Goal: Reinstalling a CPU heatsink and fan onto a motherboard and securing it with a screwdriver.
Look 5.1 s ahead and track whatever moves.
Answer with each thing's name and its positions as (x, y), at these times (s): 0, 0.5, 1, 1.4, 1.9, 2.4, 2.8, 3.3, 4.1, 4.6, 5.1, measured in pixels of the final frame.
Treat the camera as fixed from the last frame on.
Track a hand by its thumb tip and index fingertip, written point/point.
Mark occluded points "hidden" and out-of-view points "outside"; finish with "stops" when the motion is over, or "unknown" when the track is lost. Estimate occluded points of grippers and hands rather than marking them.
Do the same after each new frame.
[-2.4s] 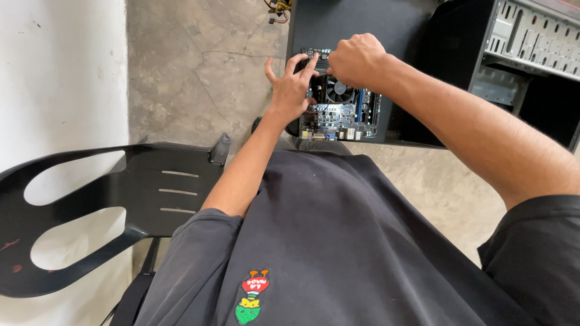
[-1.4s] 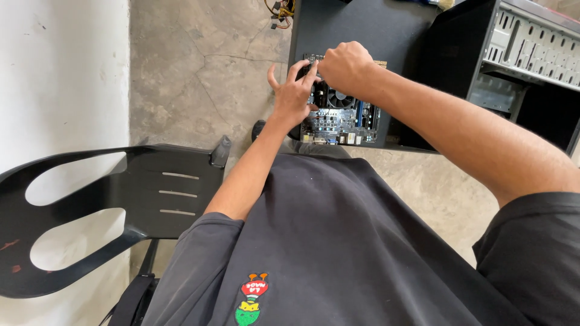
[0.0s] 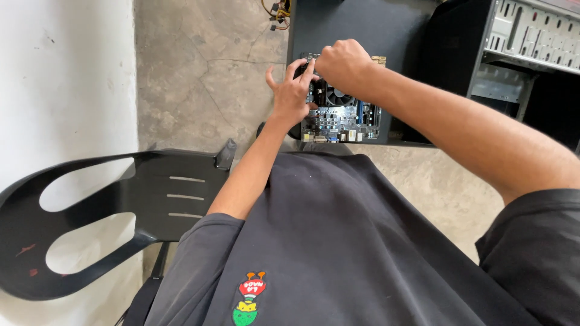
right hand: (337, 73)/(331, 72) (331, 78)/(328, 66) (331, 72)/(330, 75) (327, 77)/(328, 72) (334, 79)/(324, 63) (336, 73)/(343, 76) (333, 74)/(340, 70) (330, 69)/(331, 71) (320, 82)/(325, 69) (335, 69)/(334, 74) (340, 70)/(338, 76)

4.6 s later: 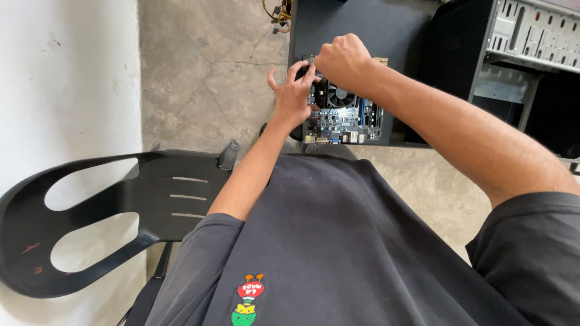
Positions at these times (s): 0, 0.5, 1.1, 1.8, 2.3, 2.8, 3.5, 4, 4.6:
yellow-handled screwdriver: hidden hidden (448, 144) (480, 156) (484, 140) (483, 82) (404, 115) (354, 111) (371, 124)
small metal screw: hidden hidden hidden hidden hidden (342, 93) (325, 106) hidden hidden
left hand: (315, 108)/(313, 65) (313, 108)/(313, 63) outside outside outside (413, 67)/(425, 65) (343, 100)/(355, 100) (326, 110)/(332, 93) (204, 168)/(195, 168)
right hand: (335, 69)/(334, 74) (339, 70)/(338, 75) (451, 149)/(448, 144) (480, 161)/(478, 155) (483, 148)/(489, 137) (489, 88)/(493, 78) (412, 117)/(407, 108) (356, 110)/(353, 105) (375, 129)/(372, 115)

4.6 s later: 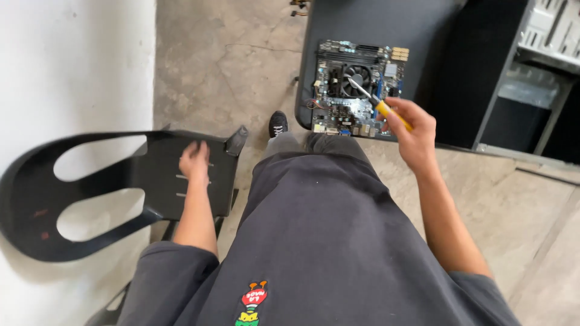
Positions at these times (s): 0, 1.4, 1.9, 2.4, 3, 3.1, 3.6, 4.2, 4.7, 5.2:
yellow-handled screwdriver: (382, 108) (212, 169) (216, 163) (248, 161) (338, 196) (353, 198) (422, 181) (357, 168) (357, 150) (354, 138)
small metal screw: hidden (278, 84) hidden hidden hidden hidden (320, 147) (314, 131) (318, 122) (320, 118)
left hand: (207, 145)/(198, 145) (216, 168)/(215, 166) (221, 163)/(217, 162) (256, 157)/(254, 157) (350, 201)/(345, 202) (362, 207)/(356, 206) (349, 190)/(353, 186) (337, 143)/(338, 140) (333, 135)/(333, 131) (335, 131)/(336, 127)
right hand: (385, 113)/(384, 98) (281, 89)/(283, 83) (274, 88)/(273, 88) (260, 147)/(265, 145) (354, 214)/(360, 202) (366, 220)/(364, 196) (442, 172)/(420, 167) (369, 181)/(357, 158) (375, 167)/(358, 147) (378, 155)/(357, 141)

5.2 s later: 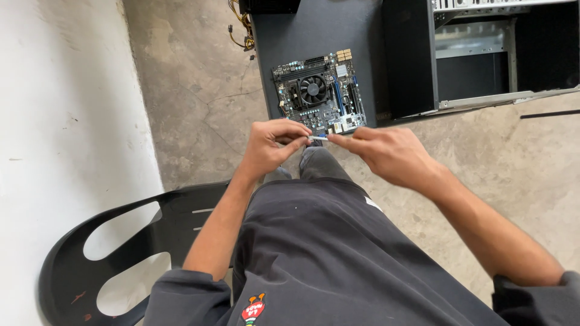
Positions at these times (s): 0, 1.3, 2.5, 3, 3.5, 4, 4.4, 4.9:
yellow-handled screwdriver: (328, 139) hidden hidden hidden (295, 98) (293, 99) (292, 95) (291, 90)
left hand: (308, 138)/(308, 134) (293, 103)/(294, 106) (289, 102)/(288, 105) (295, 104)/(297, 106) (307, 107)/(298, 99) (302, 102)/(295, 100) (297, 97)/(304, 68) (302, 95)/(295, 60)
right hand: (355, 146)/(332, 140) (303, 95)/(302, 94) (302, 92)/(302, 95) (298, 107)/(292, 83) (294, 89)/(311, 89) (302, 90)/(304, 93) (288, 91)/(301, 92) (301, 87)/(293, 75)

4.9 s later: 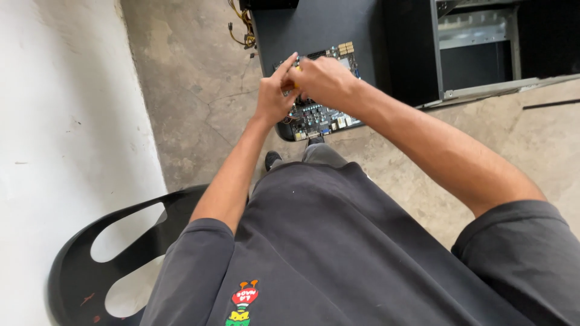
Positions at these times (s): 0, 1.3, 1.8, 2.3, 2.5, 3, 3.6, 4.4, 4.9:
yellow-handled screwdriver: (295, 83) (300, 92) (294, 93) hidden hidden hidden (378, 133) (457, 138) (446, 133)
left hand: (307, 88)/(299, 52) (307, 92)/(305, 85) (308, 96)/(303, 87) (307, 96)/(301, 91) (310, 93)/(303, 86) (294, 104)/(292, 88) (307, 49)/(314, 37) outside outside
right hand: (306, 80)/(298, 68) (309, 89)/(306, 79) (294, 91)/(309, 85) (308, 84)/(302, 77) (307, 86)/(306, 80) (301, 85)/(311, 91) (385, 141)/(382, 139) (455, 144)/(465, 140) (451, 138)/(455, 134)

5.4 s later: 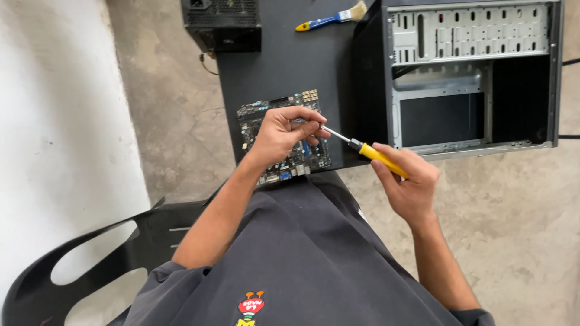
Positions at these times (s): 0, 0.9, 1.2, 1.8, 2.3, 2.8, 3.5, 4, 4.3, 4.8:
yellow-handled screwdriver: (366, 150) (340, 170) (338, 171) (326, 119) (312, 114) (307, 116) hidden hidden hidden hidden
small metal screw: (321, 126) (294, 149) (289, 153) (300, 110) hidden hidden hidden hidden hidden hidden
left hand: (320, 124)/(326, 119) (294, 150)/(295, 140) (291, 154)/(292, 147) (298, 112)/(299, 111) (292, 115)/(297, 113) (285, 109)/(296, 109) (291, 152)/(296, 106) (293, 147)/(287, 102) stops
right hand: (373, 158)/(374, 145) (350, 177)/(348, 163) (347, 173)/(342, 162) (327, 121)/(331, 115) (314, 117)/(316, 112) (310, 119)/(311, 115) (297, 116)/(308, 120) (301, 111)/(302, 117) (298, 109)/(297, 112) (296, 107)/(294, 106)

